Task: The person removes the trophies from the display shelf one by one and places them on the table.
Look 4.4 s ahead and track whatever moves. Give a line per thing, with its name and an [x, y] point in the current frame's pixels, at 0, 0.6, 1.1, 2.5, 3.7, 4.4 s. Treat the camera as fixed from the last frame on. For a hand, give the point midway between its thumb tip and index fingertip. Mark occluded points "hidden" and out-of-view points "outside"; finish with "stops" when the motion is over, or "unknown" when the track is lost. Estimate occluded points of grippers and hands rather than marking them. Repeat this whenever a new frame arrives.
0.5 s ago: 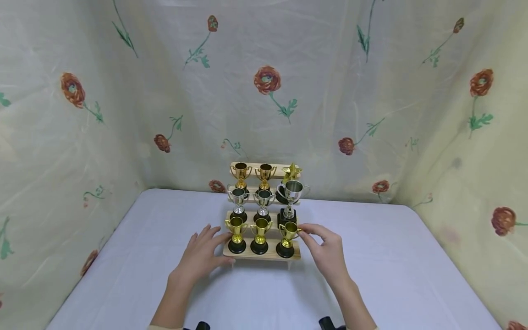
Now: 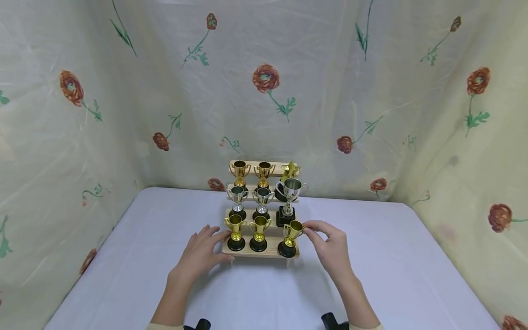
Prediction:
small gold trophy cup: [290, 238] [302, 235] [310, 230] [314, 222] [316, 214] [317, 213]
right hand: [310, 224] [322, 220] [328, 217] [330, 209] [331, 201] [332, 202]

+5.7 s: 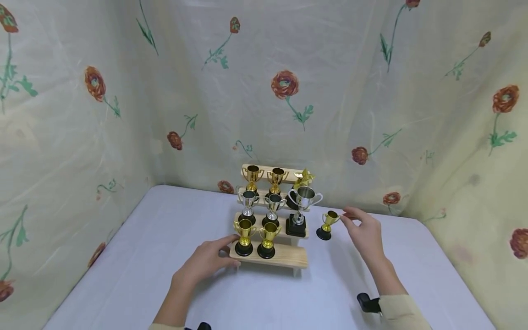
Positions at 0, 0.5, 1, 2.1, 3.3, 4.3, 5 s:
right hand: [347, 210] [340, 216] [330, 218] [310, 221] [291, 227] [278, 227] [279, 227]

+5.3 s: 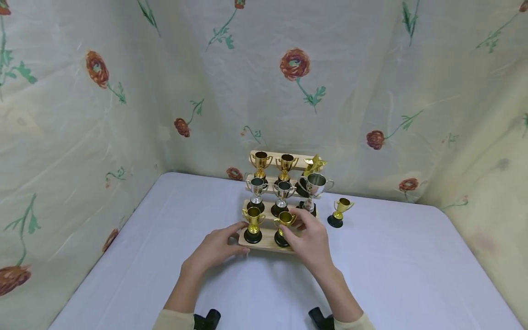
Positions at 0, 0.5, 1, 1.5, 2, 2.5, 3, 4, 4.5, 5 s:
small gold trophy cup: [284, 229] [294, 228] [314, 224] [334, 220] [346, 215] [356, 218] [360, 218] [366, 218] stops
right hand: [292, 216] [301, 215] [321, 210] [340, 207] [351, 205] [359, 204] [362, 204] [367, 204] stops

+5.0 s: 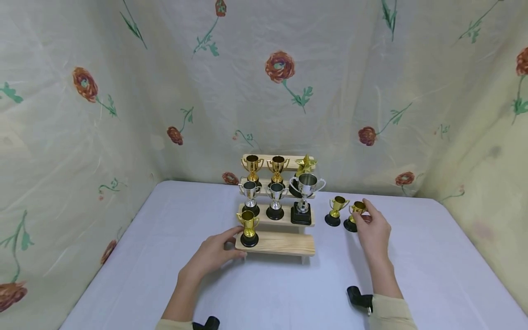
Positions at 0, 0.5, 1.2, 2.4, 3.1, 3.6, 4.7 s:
right hand: [362, 202] [363, 201] [367, 189] [345, 194] [324, 200] [311, 204] [281, 216]

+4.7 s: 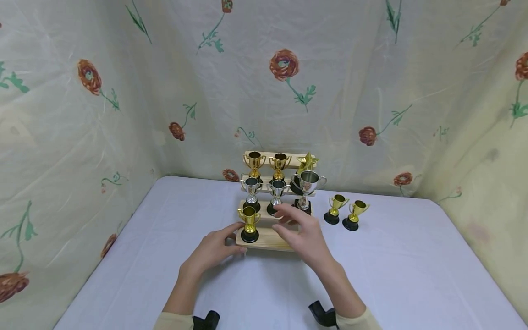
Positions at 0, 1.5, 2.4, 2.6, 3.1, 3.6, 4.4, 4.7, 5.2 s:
small gold trophy cup: [250, 224] [250, 224] [251, 225] [255, 226] [260, 228] [268, 229] [278, 227] [286, 225] [299, 222]
right hand: [282, 213] [267, 215] [269, 214] [272, 212] [277, 211] [282, 210] [294, 208] [301, 206] [315, 202]

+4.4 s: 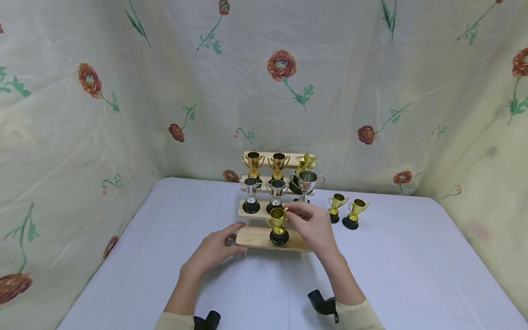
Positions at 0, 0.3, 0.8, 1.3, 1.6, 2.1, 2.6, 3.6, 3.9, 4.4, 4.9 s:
small gold trophy cup: [278, 226] [285, 224] [299, 221] [320, 214] [336, 211] [342, 212] [354, 211] [369, 211] [371, 211] [373, 212] [375, 214]
right hand: [293, 207] [300, 205] [314, 201] [337, 197] [353, 195] [358, 194] [371, 194] [387, 198] [388, 197] [391, 199] [392, 201]

